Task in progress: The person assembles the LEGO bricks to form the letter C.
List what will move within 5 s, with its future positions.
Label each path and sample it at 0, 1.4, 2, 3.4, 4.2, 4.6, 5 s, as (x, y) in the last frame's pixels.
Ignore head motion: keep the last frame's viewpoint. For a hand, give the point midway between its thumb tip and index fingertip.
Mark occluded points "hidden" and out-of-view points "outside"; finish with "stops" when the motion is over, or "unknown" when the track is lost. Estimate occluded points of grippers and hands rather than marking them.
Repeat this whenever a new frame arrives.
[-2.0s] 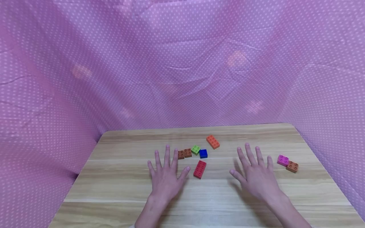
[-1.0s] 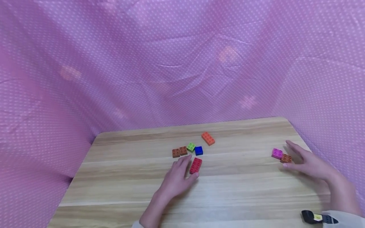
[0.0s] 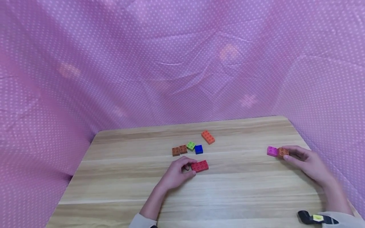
brown square LEGO brick: (283, 152) (208, 163) stops
brown square LEGO brick: (176, 151) (176, 151) (176, 151) (175, 150) (176, 151) (185, 158) (192, 165)
left hand: (194, 167) (194, 166) (194, 166) (174, 150) (174, 150) (183, 157) (190, 164)
right hand: (280, 152) (205, 162) stops

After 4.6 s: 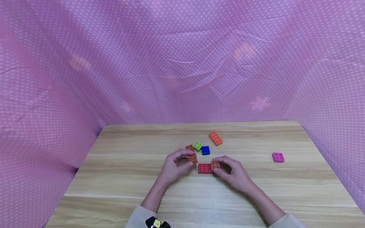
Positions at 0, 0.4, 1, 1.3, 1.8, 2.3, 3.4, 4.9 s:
brown square LEGO brick: (192, 158) (199, 166) (199, 166) (198, 166) (199, 166) (198, 165) (198, 166) (200, 170)
brown square LEGO brick: (189, 148) (189, 148) (189, 148) (189, 148) (189, 148) (189, 148) (189, 148) (199, 165)
left hand: (190, 158) (198, 165) (198, 166) (200, 165) (200, 165) (201, 165) (185, 147) (196, 163)

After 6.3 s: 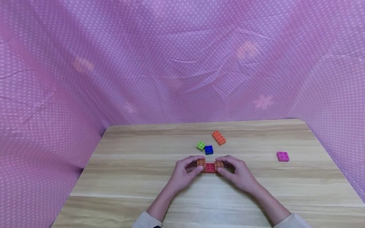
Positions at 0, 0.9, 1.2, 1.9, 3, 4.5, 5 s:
red long LEGO brick: (210, 168) (213, 176) (213, 171) (213, 170) (214, 171) (221, 171) (220, 171)
brown square LEGO brick: (218, 165) (221, 169) (222, 167) (222, 167) (223, 168) (230, 169) (228, 169)
brown square LEGO brick: (201, 169) (205, 173) (205, 171) hidden (205, 173) (213, 173) hidden
brown square LEGO brick: (201, 163) (204, 167) (204, 165) (204, 166) (205, 167) (213, 168) (212, 170)
lime green square LEGO brick: (201, 146) (201, 146) (201, 146) (201, 146) (201, 146) (199, 154) (210, 163)
left hand: (201, 163) (202, 164) (204, 164) (205, 165) (195, 153) (198, 154) (209, 163)
right hand: (214, 165) (215, 167) (215, 167) (215, 167) (217, 168) (224, 169) (222, 169)

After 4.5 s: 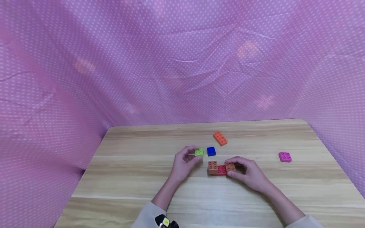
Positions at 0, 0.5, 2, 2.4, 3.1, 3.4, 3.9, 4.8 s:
lime green square LEGO brick: (199, 153) (210, 162) stops
left hand: (198, 153) (209, 162) (210, 161) (210, 162) (211, 162) (211, 162) (211, 161) (206, 157)

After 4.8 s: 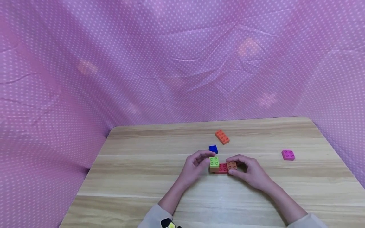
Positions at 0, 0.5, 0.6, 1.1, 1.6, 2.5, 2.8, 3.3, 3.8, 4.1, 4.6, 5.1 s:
lime green square LEGO brick: (214, 162) (216, 163) (216, 164) (216, 165) stops
blue square LEGO brick: (213, 149) (213, 149) (213, 149) (212, 148) (208, 147) (216, 162) (215, 161) (215, 161) (216, 161) (215, 161) stops
left hand: (208, 155) (201, 140) (204, 141) (209, 146) (204, 146) (211, 161) (212, 158) stops

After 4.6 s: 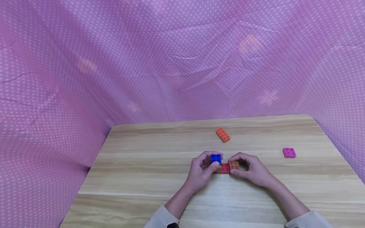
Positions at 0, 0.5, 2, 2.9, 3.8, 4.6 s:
left hand: (216, 158) (215, 157) (216, 158) (217, 158) (212, 132) (215, 137)

